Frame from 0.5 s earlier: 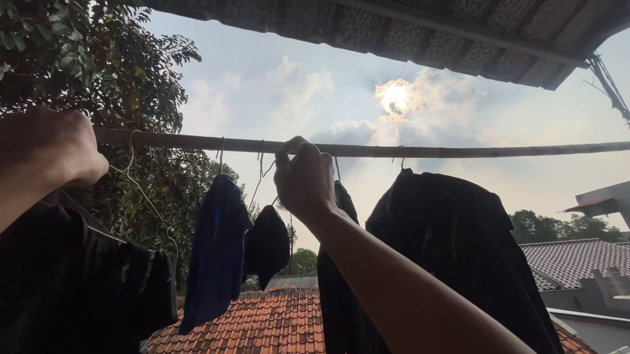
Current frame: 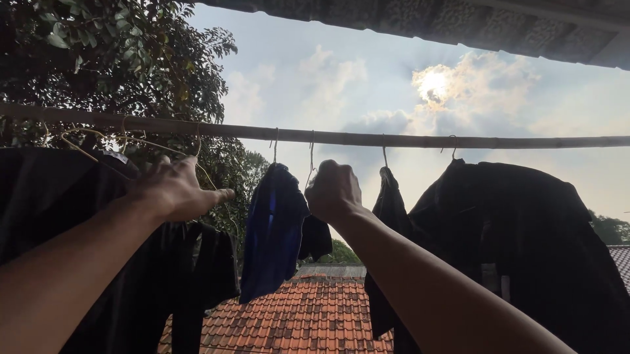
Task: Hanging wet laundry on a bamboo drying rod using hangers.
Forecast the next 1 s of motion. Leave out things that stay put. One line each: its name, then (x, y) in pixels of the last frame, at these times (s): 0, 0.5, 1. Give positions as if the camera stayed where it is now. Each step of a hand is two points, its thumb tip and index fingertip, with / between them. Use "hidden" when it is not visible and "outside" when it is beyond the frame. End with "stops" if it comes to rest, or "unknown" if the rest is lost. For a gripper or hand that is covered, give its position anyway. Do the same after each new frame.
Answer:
left hand: (227, 194)/(187, 157) (251, 187)/(214, 157) (303, 174)/(299, 159)

